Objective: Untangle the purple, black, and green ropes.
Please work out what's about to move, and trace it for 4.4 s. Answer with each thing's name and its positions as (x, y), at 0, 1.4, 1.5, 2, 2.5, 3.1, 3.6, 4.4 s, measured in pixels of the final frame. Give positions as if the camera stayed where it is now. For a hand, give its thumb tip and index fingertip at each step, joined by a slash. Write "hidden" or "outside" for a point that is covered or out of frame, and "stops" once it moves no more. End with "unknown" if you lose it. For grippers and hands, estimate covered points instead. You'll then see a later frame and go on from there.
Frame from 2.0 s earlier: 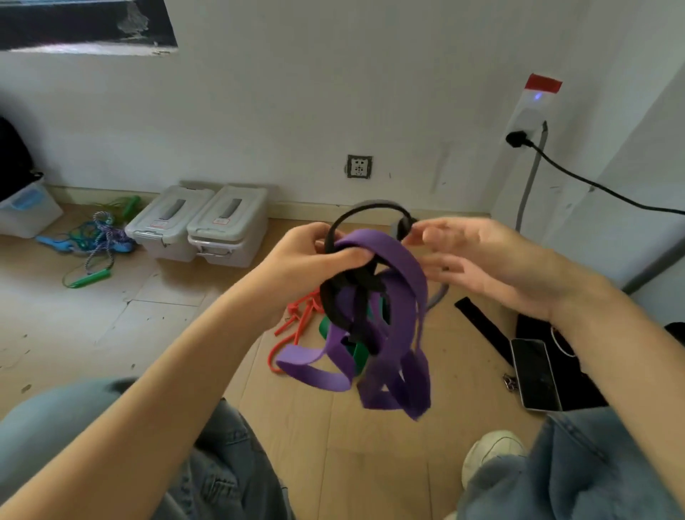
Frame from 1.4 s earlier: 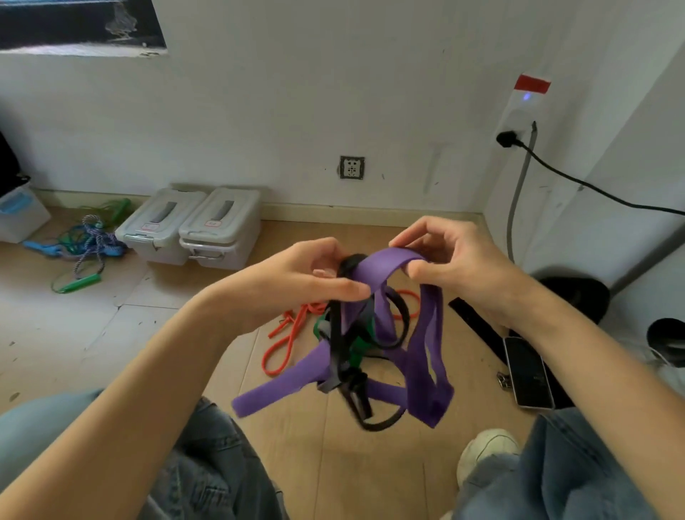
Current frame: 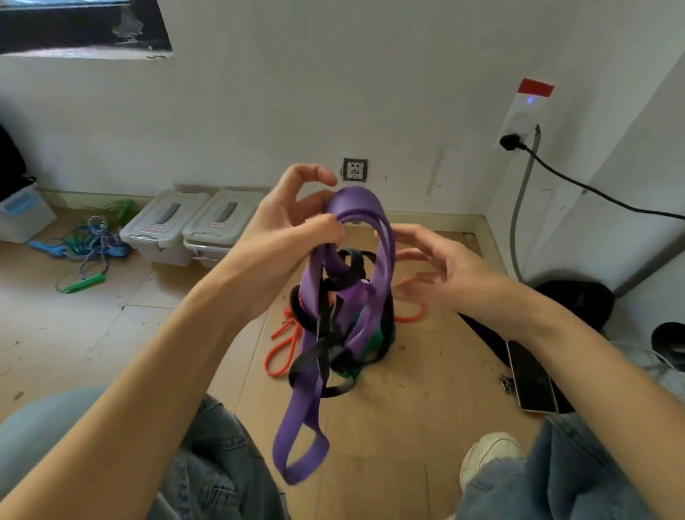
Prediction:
purple resistance band: (334, 306) (324, 329) (320, 356) (359, 316) (361, 349) (345, 306) (372, 316) (318, 419)
thin black knotted rope: (326, 327) (298, 389) (305, 400) (345, 382) (334, 370) (340, 327) (361, 310) (354, 323)
left hand: (344, 234)/(343, 184) (361, 277)/(351, 276) (371, 311)/(366, 303) (357, 318)/(367, 304) (370, 217)/(352, 264) (353, 251)/(339, 255) (357, 286)/(317, 250) (353, 193)/(362, 216)
right hand: (378, 289)/(369, 238) (383, 291)/(392, 206) (372, 313)/(351, 251) (394, 245)/(395, 202) (388, 291)/(385, 268) (388, 262)/(383, 260) (422, 202)/(413, 208) (372, 292)/(369, 304)

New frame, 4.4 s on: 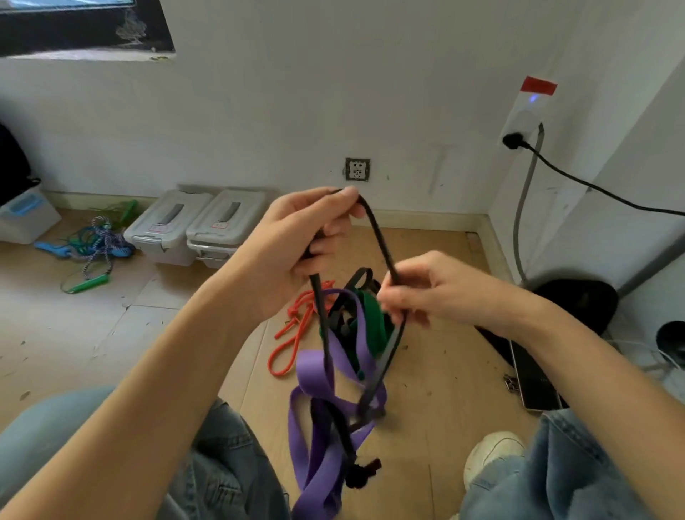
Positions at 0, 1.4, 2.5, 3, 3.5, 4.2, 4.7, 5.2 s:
purple resistance band: (323, 418) (354, 420) (335, 395) (354, 343) (347, 354) (339, 337) (357, 349) (361, 370)
thin black knotted rope: (359, 322) (367, 316) (332, 284) (353, 262) (332, 279) (328, 280) (335, 289) (335, 322)
left hand: (358, 192)/(367, 215) (387, 289)/(395, 299) (331, 188)/(358, 188) (354, 273)/(352, 269) (341, 263)/(346, 257) (327, 259)/(322, 266) (344, 275)/(353, 265) (352, 278)/(344, 285)
right hand: (377, 291)/(373, 303) (413, 227)/(389, 238) (345, 298)/(338, 297) (414, 217)/(390, 228) (387, 280)/(373, 274) (373, 262)/(382, 280) (367, 341)/(361, 297) (372, 316)/(367, 301)

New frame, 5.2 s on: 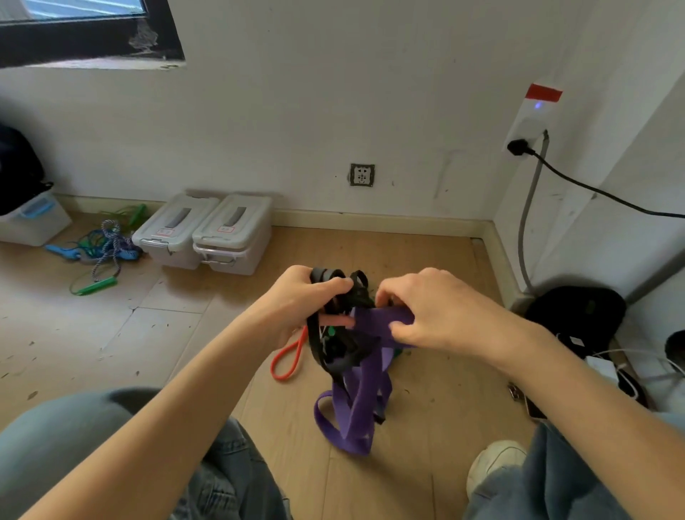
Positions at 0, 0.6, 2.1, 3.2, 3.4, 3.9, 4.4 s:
purple resistance band: (362, 375) (391, 346) (354, 405) (328, 318) (349, 311) (347, 287) (312, 304)
thin black knotted rope: (337, 327) (352, 382) (302, 453) (314, 458) (319, 460) (348, 439) (279, 452)
left hand: (354, 283)/(346, 290) (382, 330)/(396, 295) (355, 335)/(361, 300) (333, 199)/(349, 212) (335, 222)/(338, 207) (328, 216)/(333, 216) (348, 244)/(357, 246)
right hand: (373, 322)/(368, 306) (417, 260)/(409, 257) (354, 369)/(352, 342) (322, 325)/(326, 303) (359, 268)/(356, 269) (433, 206)/(387, 269) (351, 309)/(337, 237)

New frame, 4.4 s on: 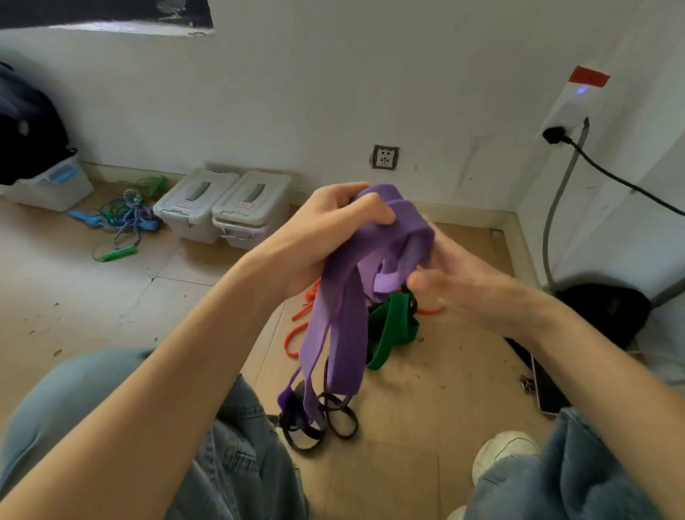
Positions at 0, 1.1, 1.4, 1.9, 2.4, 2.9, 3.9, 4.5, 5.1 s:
purple resistance band: (353, 273) (385, 263) (290, 246) (223, 294) (232, 294) (232, 294) (233, 298) (247, 303) (247, 303)
thin black knotted rope: (314, 416) (354, 404) (245, 363) (237, 387) (220, 398) (273, 330) (259, 290) (264, 318) (199, 308)
left hand: (388, 217)/(395, 220) (350, 307)/(342, 310) (245, 271)/(239, 285) (209, 315)/(208, 326) (210, 389)/(212, 393) (203, 321)/(206, 320) (205, 316)/(199, 302) (270, 293)/(285, 289) (168, 244)/(174, 255)
right hand: (389, 282)/(373, 211) (403, 197)/(413, 195) (332, 212)/(337, 209) (250, 279)/(257, 287) (218, 385)/(217, 388) (270, 279)/(264, 294) (275, 210)/(274, 219) (220, 242)/(220, 265) (217, 334)/(216, 314)

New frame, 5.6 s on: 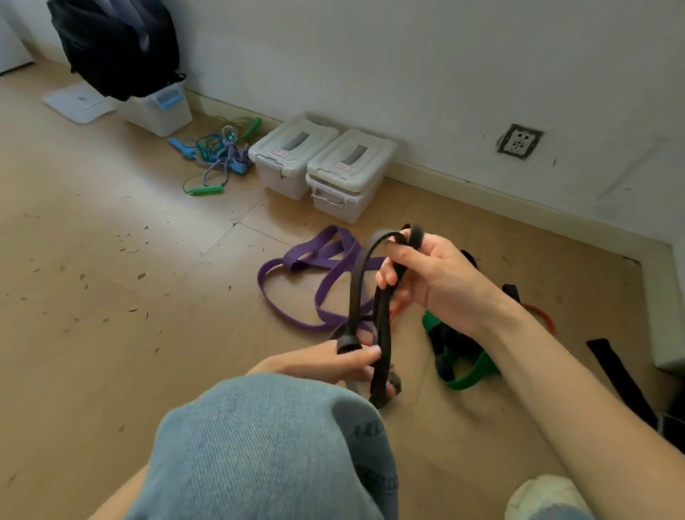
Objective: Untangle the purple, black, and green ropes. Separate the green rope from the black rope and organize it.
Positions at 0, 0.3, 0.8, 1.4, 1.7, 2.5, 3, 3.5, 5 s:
purple resistance band: (321, 273) (321, 273) (321, 273) (321, 273) (329, 278) (298, 308) (312, 317) stops
thin black knotted rope: (377, 311) (369, 348) (273, 277) (224, 250) (211, 260) stops
tangled green and black bands: (462, 343) (462, 343) (462, 343) (462, 343) (462, 343) (462, 343) (462, 343) (472, 330) (540, 376)
orange knotted rope: (398, 306) (398, 306) (398, 306) (398, 306) (398, 306) (398, 306) (407, 258) outside outside
left hand: (387, 353)/(392, 367) (353, 354)/(350, 358) (267, 225)/(265, 225) (228, 255)/(227, 249) (269, 305)/(272, 289) (281, 313)/(287, 300) (345, 338)/(354, 325) (399, 343)/(401, 325) (561, 259)/(518, 268)
right hand: (382, 244)/(381, 254) (395, 341)/(394, 341) (249, 299)/(261, 282) (256, 260)/(258, 260) (313, 287)/(319, 277) (338, 342)/(331, 313) (364, 374)/(370, 371) (448, 326)/(462, 302) (674, 303)/(670, 264)

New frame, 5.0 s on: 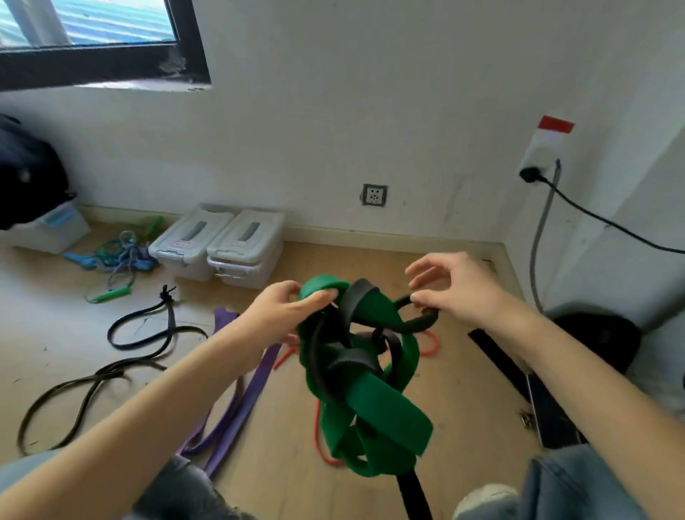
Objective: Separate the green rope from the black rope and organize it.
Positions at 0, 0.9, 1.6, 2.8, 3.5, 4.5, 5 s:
tangled green and black bands: (362, 370) (316, 353) (370, 392) (350, 315) (355, 374) (332, 364) (378, 369)
left hand: (335, 288)/(323, 300) (328, 272)/(317, 275) (335, 332)/(332, 291) (315, 264)/(321, 277) (322, 312)/(307, 341) (334, 274)/(350, 286) (346, 314)/(346, 305)
right hand: (407, 297)/(400, 274) (364, 333)/(383, 352) (363, 345)/(358, 341) (401, 300)/(405, 276) (398, 287)/(382, 295) (328, 381)/(323, 343) (384, 302)/(385, 284)

